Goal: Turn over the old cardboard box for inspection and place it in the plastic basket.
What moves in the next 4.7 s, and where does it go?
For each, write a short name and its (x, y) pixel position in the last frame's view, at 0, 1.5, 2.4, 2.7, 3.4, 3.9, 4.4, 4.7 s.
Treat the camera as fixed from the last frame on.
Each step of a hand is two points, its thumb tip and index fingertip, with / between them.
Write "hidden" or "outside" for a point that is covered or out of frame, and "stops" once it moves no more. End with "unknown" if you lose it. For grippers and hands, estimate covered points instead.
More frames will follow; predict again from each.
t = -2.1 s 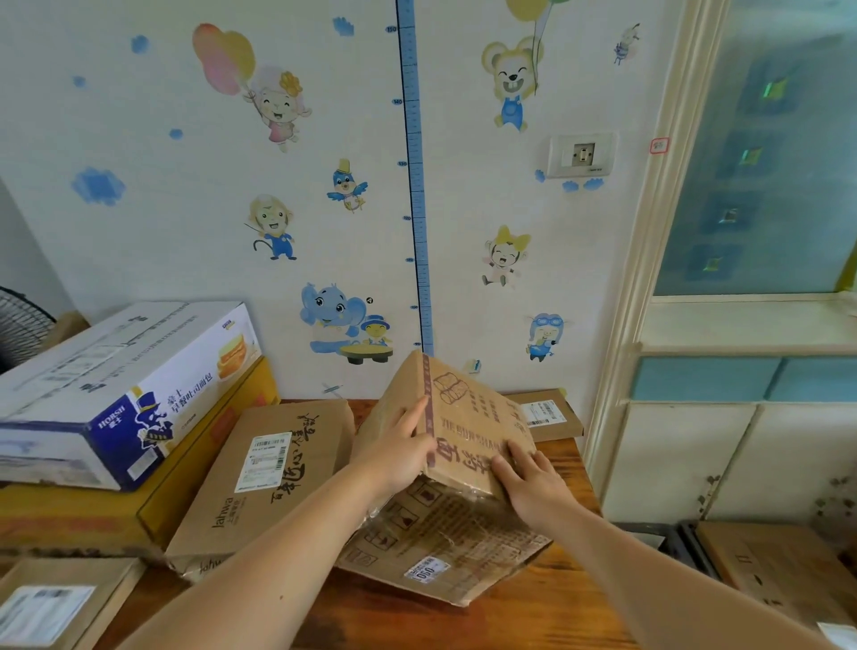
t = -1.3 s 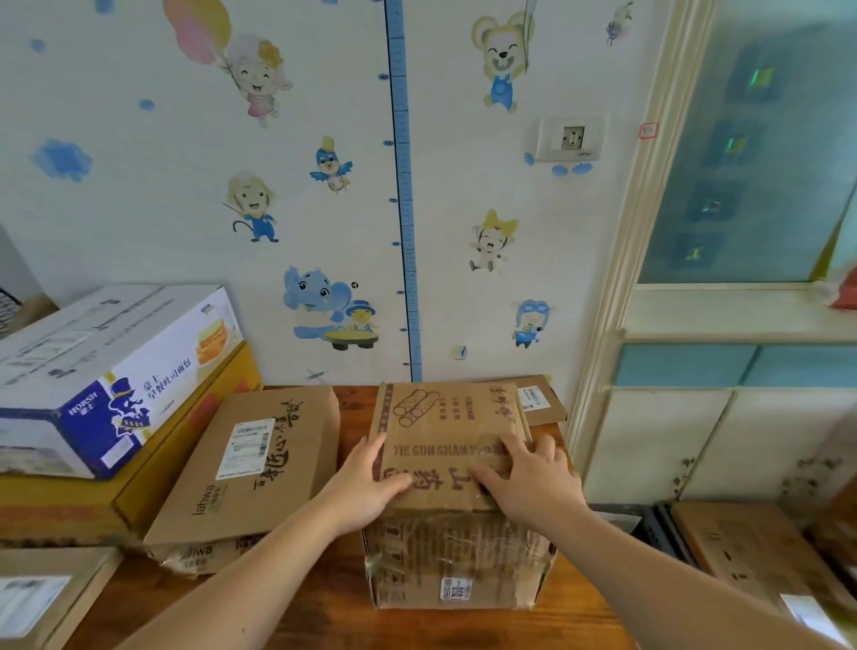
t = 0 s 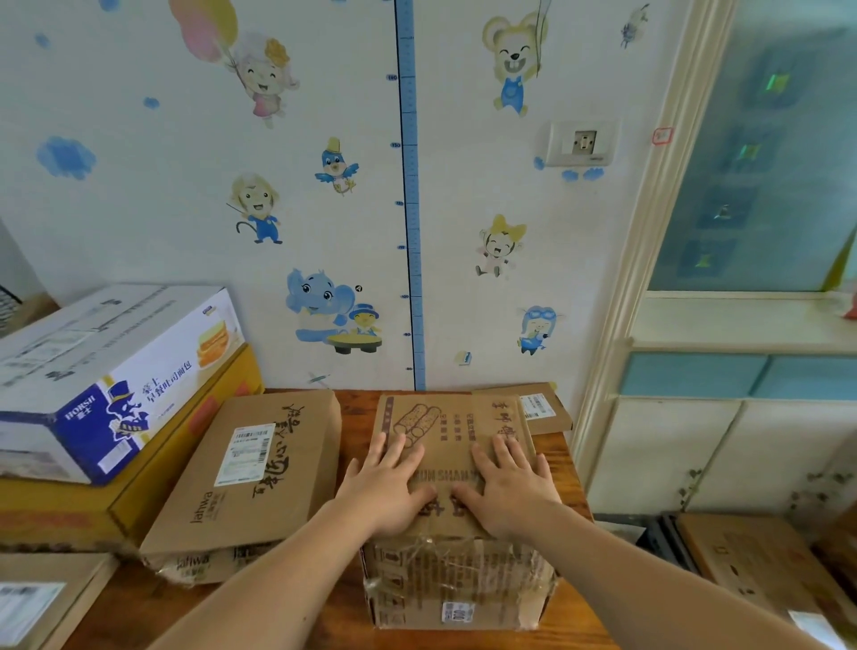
left hand: (435, 480)/(420, 437) (447, 436)/(422, 403) (397, 446)/(392, 402) (401, 474)/(383, 436) (455, 487)/(436, 442) (455, 486)/(434, 435) (447, 473)/(416, 417) (424, 480)/(377, 455)
right hand: (450, 476)/(476, 433) (484, 435)/(461, 432) (495, 461)/(526, 450) (493, 460)/(515, 434) (467, 480)/(475, 445) (469, 476)/(481, 437) (477, 468)/(496, 423) (500, 474)/(532, 432)

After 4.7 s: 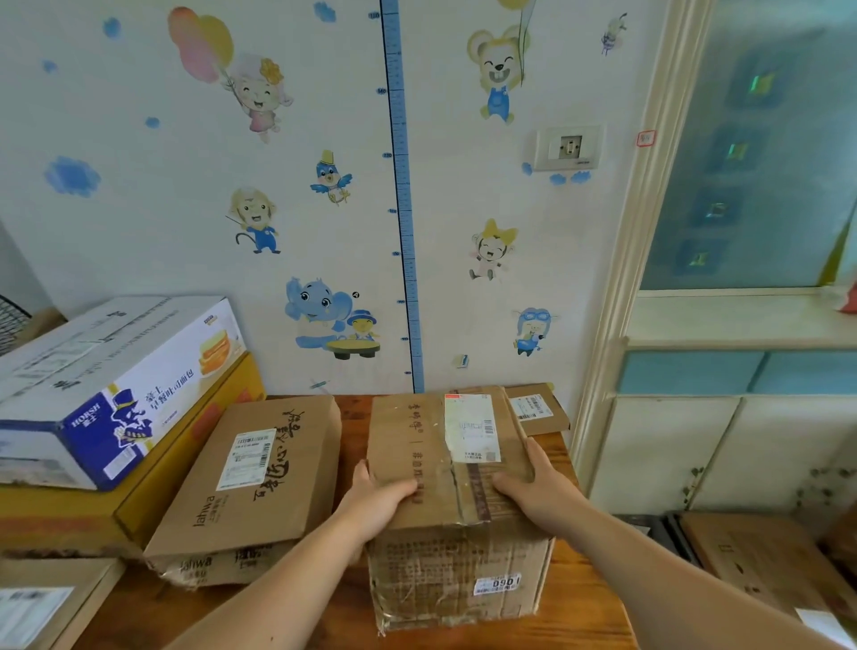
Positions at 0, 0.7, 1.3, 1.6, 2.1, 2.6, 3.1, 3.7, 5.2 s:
old taped cardboard box: (455, 507) (517, 411) (805, 485) outside (818, 458) (706, 447) (661, 502) (622, 561) (609, 540)
left hand: (418, 479)/(373, 457) (477, 410)/(452, 375) (777, 481)/(722, 418) outside (819, 447)/(748, 399) (712, 433)/(653, 406) (663, 499)/(624, 474) (629, 570)/(599, 542) (629, 563)/(604, 537)
right hand: (491, 471)/(524, 430) (571, 420)/(615, 377) outside outside outside (785, 438)/(801, 411) (724, 500)/(731, 471) (668, 569)/(680, 542) (641, 569)/(633, 540)

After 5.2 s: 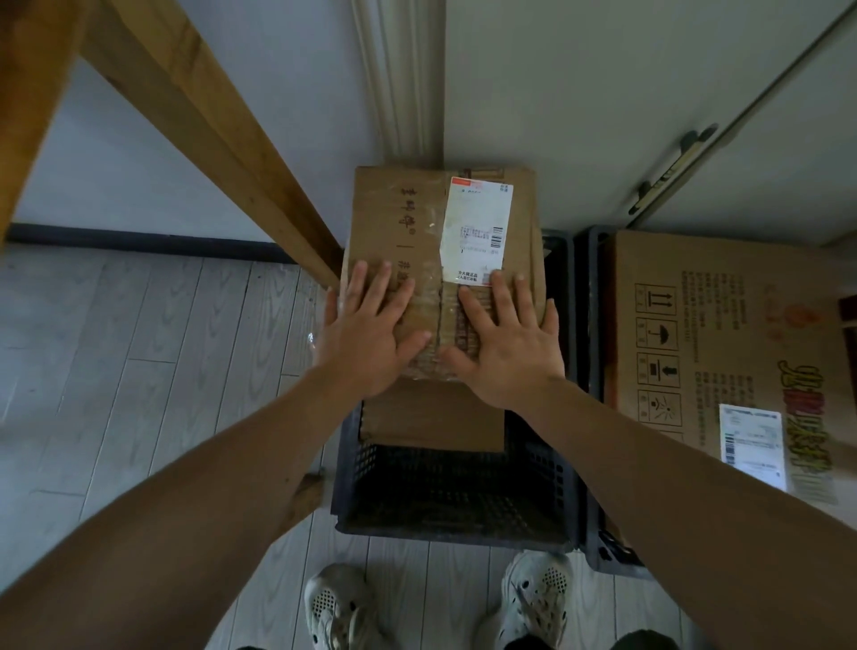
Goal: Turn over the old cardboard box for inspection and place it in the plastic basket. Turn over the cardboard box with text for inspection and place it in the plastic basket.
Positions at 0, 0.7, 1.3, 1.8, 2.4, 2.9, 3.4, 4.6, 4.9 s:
old taped cardboard box: (443, 272) (442, 293) stops
left hand: (427, 327)/(407, 272) (376, 394)/(329, 268) unknown
right hand: (442, 341)/(465, 282) (483, 432)/(551, 309) unknown

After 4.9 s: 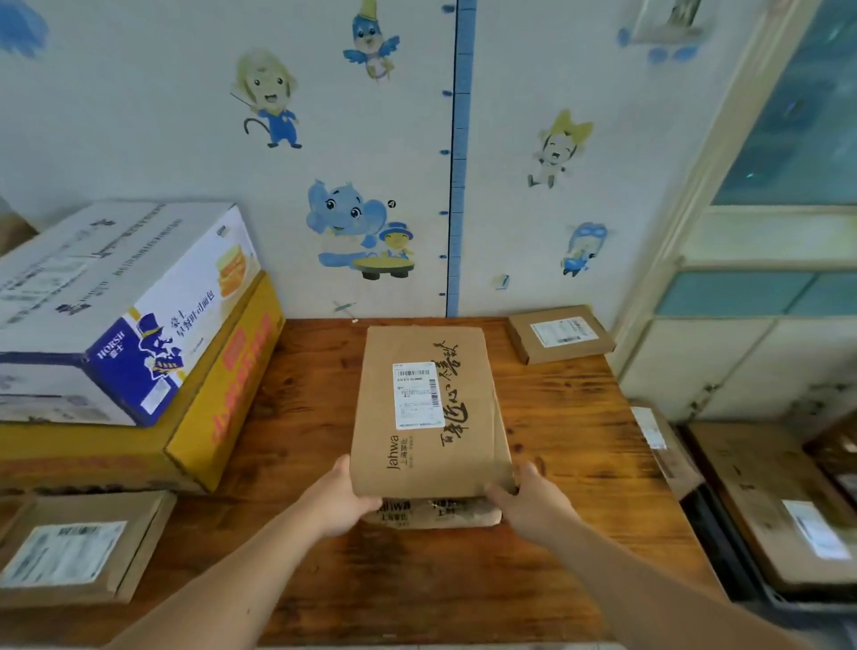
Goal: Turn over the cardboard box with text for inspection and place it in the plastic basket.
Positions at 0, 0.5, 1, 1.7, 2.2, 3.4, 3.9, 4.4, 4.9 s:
Jahwa cardboard box with black calligraphy: (428, 420) (427, 421) (429, 457) (430, 470) (431, 472) (430, 472) (432, 459) (427, 443) (426, 375)
left hand: (383, 496)/(359, 453) (370, 499)/(340, 442) (372, 498)/(343, 487) (409, 456)/(395, 411) (415, 448)/(398, 401) (407, 476)/(392, 429) (405, 533)/(388, 464) (382, 533)/(373, 451) (368, 358)/(350, 353)
right hand: (486, 481)/(512, 463) (479, 482)/(510, 452) (495, 486)/(516, 504) (436, 461)/(455, 416) (428, 454)/(447, 400) (434, 475)/(450, 431) (460, 509)/(483, 458) (464, 489)/(490, 442) (494, 350)/(522, 318)

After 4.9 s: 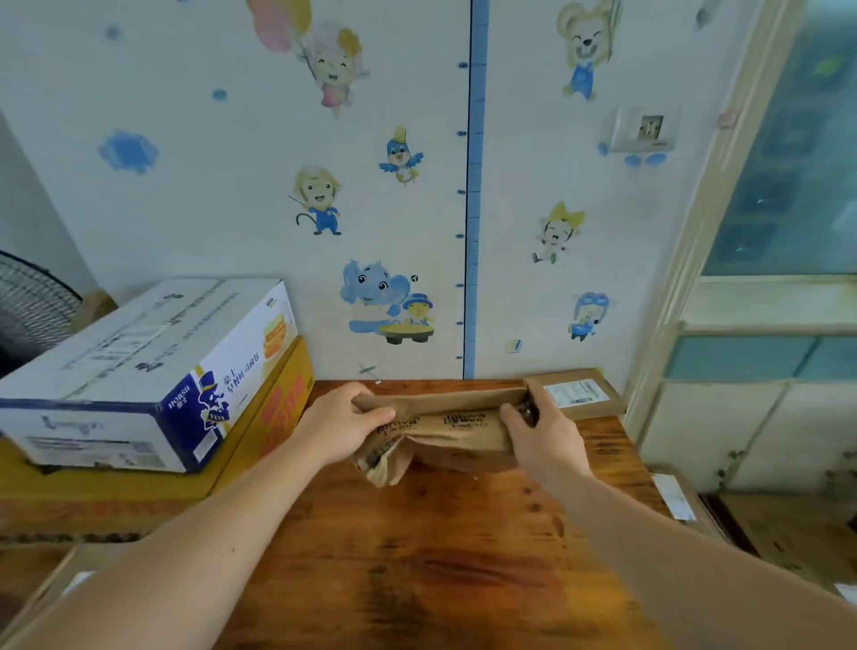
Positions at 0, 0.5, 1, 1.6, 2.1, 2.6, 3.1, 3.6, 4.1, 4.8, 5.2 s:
Jahwa cardboard box with black calligraphy: (445, 429) (439, 427) (443, 423) (436, 424) (445, 418) (439, 421) (435, 417) (438, 468) (442, 476) (439, 527) (438, 531)
left hand: (395, 406)/(379, 402) (389, 359)/(368, 370) (427, 360)/(407, 333) (400, 375)/(411, 351) (414, 392)/(398, 331) (400, 388)/(388, 344) (387, 391)/(361, 338) (382, 384)/(345, 361) (402, 418)/(356, 373) (401, 482)/(378, 446) (422, 506)/(419, 453)
right hand: (505, 399)/(528, 372) (506, 346)/(516, 343) (455, 385)/(460, 358) (448, 385)/(450, 364) (473, 377)/(474, 343) (457, 379)/(461, 343) (479, 379)/(503, 333) (486, 382)/(496, 347) (483, 414)/(483, 372) (468, 480)/(477, 442) (443, 495)/(451, 454)

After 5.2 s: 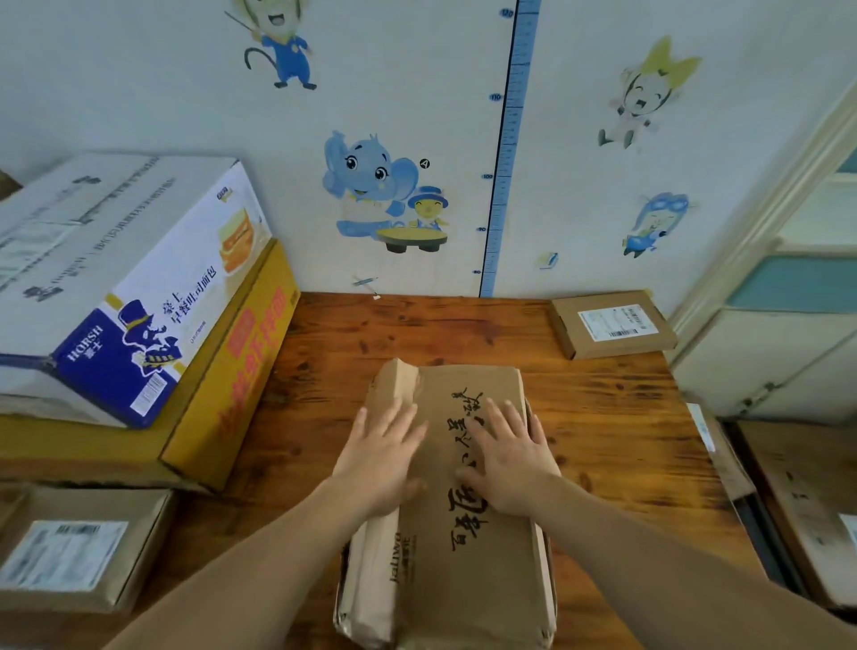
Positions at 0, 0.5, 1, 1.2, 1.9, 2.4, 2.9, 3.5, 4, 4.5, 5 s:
Jahwa cardboard box with black calligraphy: (447, 504) (447, 507) (445, 507) (446, 511) (445, 516) (446, 519) (446, 522) (449, 519) (443, 460) (445, 452) (454, 454)
left hand: (429, 475)/(426, 407) (436, 500)/(430, 439) (423, 497)/(402, 426) (433, 497)/(407, 436) (410, 557)/(388, 479) (415, 576)/(390, 491) (410, 603)/(395, 511) (387, 645)/(385, 524) (370, 467)/(371, 396) (354, 338)/(355, 301) (375, 292)/(367, 289)
right hand: (455, 462)/(466, 408) (450, 477)/(460, 426) (447, 489)/(458, 433) (447, 492)/(457, 437) (440, 551)/(461, 481) (452, 569)/(461, 495) (454, 592)/(459, 515) outside/(474, 554) (482, 456)/(507, 410) (491, 313)/(526, 329) (446, 346)/(454, 284)

